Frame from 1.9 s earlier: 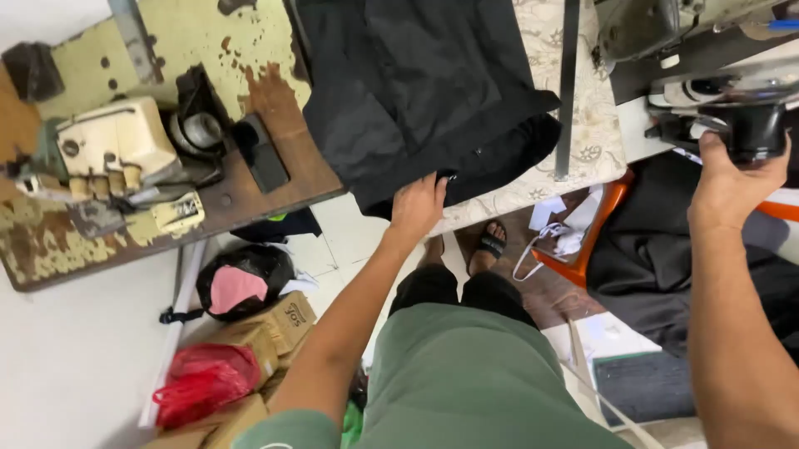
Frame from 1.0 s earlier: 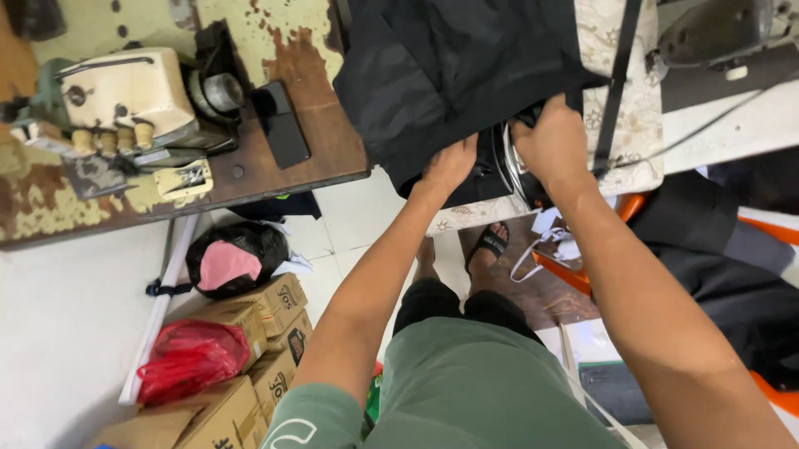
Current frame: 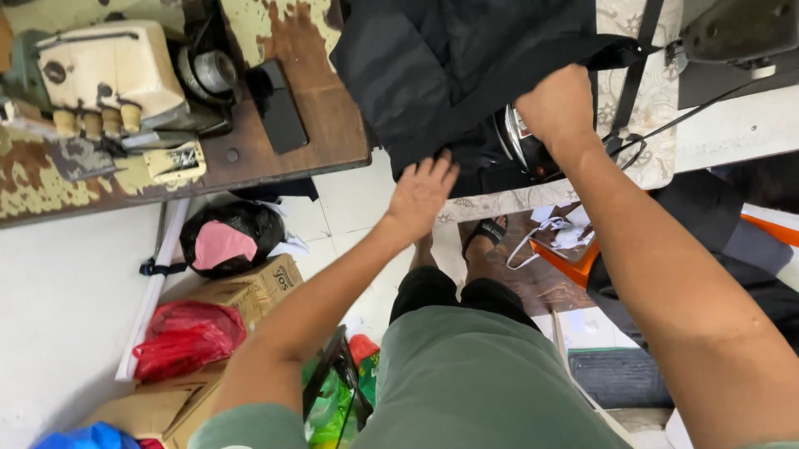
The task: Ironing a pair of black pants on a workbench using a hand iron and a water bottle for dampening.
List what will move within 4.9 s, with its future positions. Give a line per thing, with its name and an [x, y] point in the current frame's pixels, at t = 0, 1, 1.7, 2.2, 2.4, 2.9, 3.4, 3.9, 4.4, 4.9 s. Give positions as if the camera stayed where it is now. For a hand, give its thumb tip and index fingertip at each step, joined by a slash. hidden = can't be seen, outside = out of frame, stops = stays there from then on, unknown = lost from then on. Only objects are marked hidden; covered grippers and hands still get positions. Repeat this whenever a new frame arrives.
black and chrome hand iron: [527, 137] [525, 136] [543, 186] [533, 155] [526, 135] [530, 144] [553, 190] [536, 160] [533, 171] [527, 157]
black pants: [468, 75] [471, 62] [489, 48] [477, 67] [472, 67] [478, 73] [474, 66] [477, 28] [472, 79] [468, 80]
left hand: [440, 195]/[456, 167] [486, 138]/[474, 116] [496, 115]/[490, 110] [445, 155]/[441, 149] [436, 168]/[433, 162] [429, 165]/[428, 160] [474, 134]/[469, 130] [500, 91]/[490, 86] [447, 182]/[431, 183] [448, 186]/[427, 191]
right hand: [521, 90]/[535, 84] [524, 88]/[533, 92] [532, 173]/[564, 165] [522, 110]/[534, 124] [519, 112]/[534, 118] [526, 107]/[544, 112] [547, 158]/[580, 165] [521, 135]/[556, 124] [518, 129]/[534, 125] [512, 114]/[527, 104]

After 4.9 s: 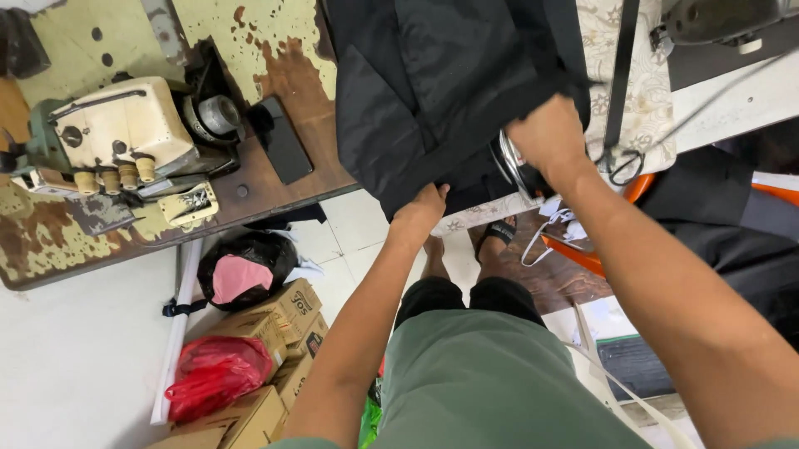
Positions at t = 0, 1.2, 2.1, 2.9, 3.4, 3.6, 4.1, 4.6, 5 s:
black and chrome hand iron: [522, 157] [515, 142] [707, 210] [770, 108] stops
black pants: [456, 90] [444, 65] [474, 91] [470, 77] outside outside [472, 65] [491, 48] [484, 45]
left hand: [448, 195]/[429, 201] [479, 75]/[456, 84] [461, 192]/[451, 164] [387, 186]/[368, 157] outside [326, 79]/[308, 64] [441, 193]/[443, 169] [402, 45]/[362, 20] [502, 167]/[510, 146]
right hand: [502, 120]/[515, 108] [497, 117]/[527, 108] [734, 237]/[771, 206] [699, 190]/[681, 200] outside outside [512, 187]/[511, 176] [521, 157]/[555, 115] [525, 124]/[537, 99]

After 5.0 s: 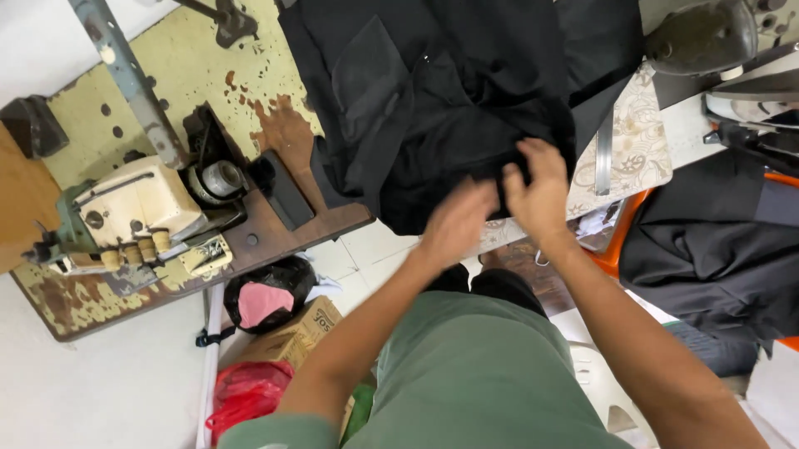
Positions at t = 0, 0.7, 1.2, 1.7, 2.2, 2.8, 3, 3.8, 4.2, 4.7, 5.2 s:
black and chrome hand iron: [755, 122] [755, 122] [768, 127] [521, 223] [493, 184] [482, 179] [502, 178] [487, 192] [492, 185] [511, 179] [514, 180]
black pants: [462, 102] [461, 114] [473, 128] [453, 106] [441, 100] [439, 110] [435, 111] [433, 116] [439, 106] stops
left hand: [493, 214]/[498, 194] [510, 198]/[479, 154] [449, 89]/[461, 97] [471, 122]/[469, 118] [461, 110]/[463, 116] [424, 231]/[421, 234] [426, 221]/[429, 219] [433, 233]/[449, 219] [439, 233]/[451, 218] stops
right hand: [512, 170]/[520, 147] [555, 219]/[568, 193] [793, 158]/outside [516, 232]/[539, 193] [473, 181]/[503, 169] [462, 177]/[490, 154] [478, 170]/[516, 159] [464, 192]/[495, 166] [471, 178]/[502, 161] [498, 155]/[534, 156] [499, 155]/[536, 155]

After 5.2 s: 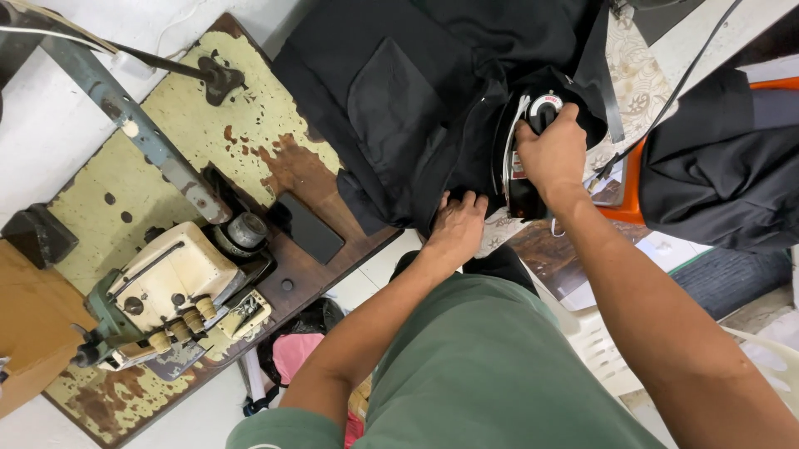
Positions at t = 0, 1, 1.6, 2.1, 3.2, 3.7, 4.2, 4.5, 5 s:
black and chrome hand iron: [534, 150] [506, 117] [511, 146] [503, 159] [499, 144] [503, 144] [496, 119] [509, 149] [534, 143]
black pants: [439, 100] [449, 105] [467, 121] [468, 126] [466, 113] [468, 106] [468, 118] [466, 118] [466, 104]
left hand: [479, 222]/[483, 200] [497, 206]/[488, 201] [467, 227]/[447, 232] [475, 215]/[488, 217] [471, 224]/[493, 226] [469, 223]/[495, 227] [470, 225]/[500, 236] [473, 223]/[501, 233] [479, 217]/[490, 229]
right hand: [521, 127]/[557, 117] [500, 127]/[508, 93] [495, 157]/[513, 128] [501, 175]/[507, 146] [489, 166]/[501, 132] [486, 167]/[495, 129] [468, 132]/[483, 98] [471, 150]/[490, 118] [514, 127]/[540, 103]

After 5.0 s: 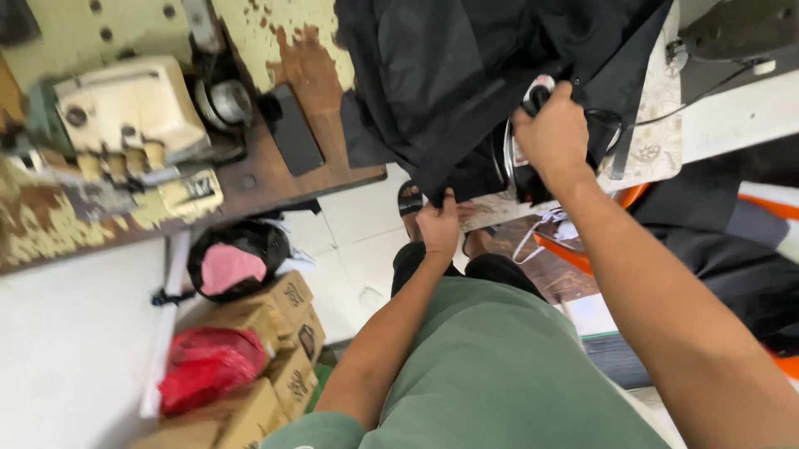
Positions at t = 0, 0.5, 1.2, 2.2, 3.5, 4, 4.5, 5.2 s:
black and chrome hand iron: [532, 137] [503, 209] [519, 167] [540, 141] [514, 100] [517, 102] [515, 105] [518, 92]
black pants: [487, 75] [471, 73] [460, 81] [452, 75] [487, 103] [488, 107] [488, 102] [493, 96]
left hand: [452, 190]/[458, 208] [445, 199]/[456, 212] [440, 196]/[451, 220] [441, 197]/[450, 218] [468, 193]/[483, 205] [487, 189]/[499, 205] [487, 187]/[503, 201] [491, 185]/[503, 194]
right hand: [521, 114]/[553, 101] [491, 208]/[522, 191] [509, 133]/[539, 135] [546, 97]/[567, 104] [487, 127]/[516, 95] [505, 136]/[523, 102] [506, 139]/[523, 107] [485, 104]/[514, 64]

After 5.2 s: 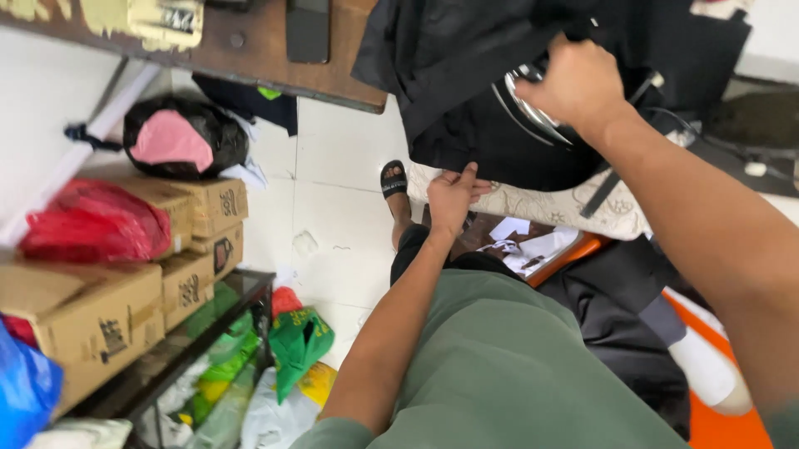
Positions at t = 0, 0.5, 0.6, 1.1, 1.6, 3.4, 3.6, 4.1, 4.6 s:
black and chrome hand iron: [539, 102] [501, 161] [506, 189] [734, 249] [725, 233] stops
black pants: [524, 75] [540, 63] [540, 63] [549, 61] [563, 46] outside [558, 41] outside outside
left hand: [477, 165]/[483, 180] [434, 201]/[438, 203] [419, 210]/[426, 209] [464, 124]/[482, 87] [423, 48]/[418, 47] outside [408, 123]/[404, 147] [482, 140]/[509, 94] [509, 93]/[531, 86]
right hand: [511, 82]/[555, 60] [496, 148]/[534, 135] [505, 189]/[539, 178] [735, 271]/[791, 273] [707, 263]/[759, 265] outside [643, 146]/[637, 162] [730, 40]/[793, 57] unknown

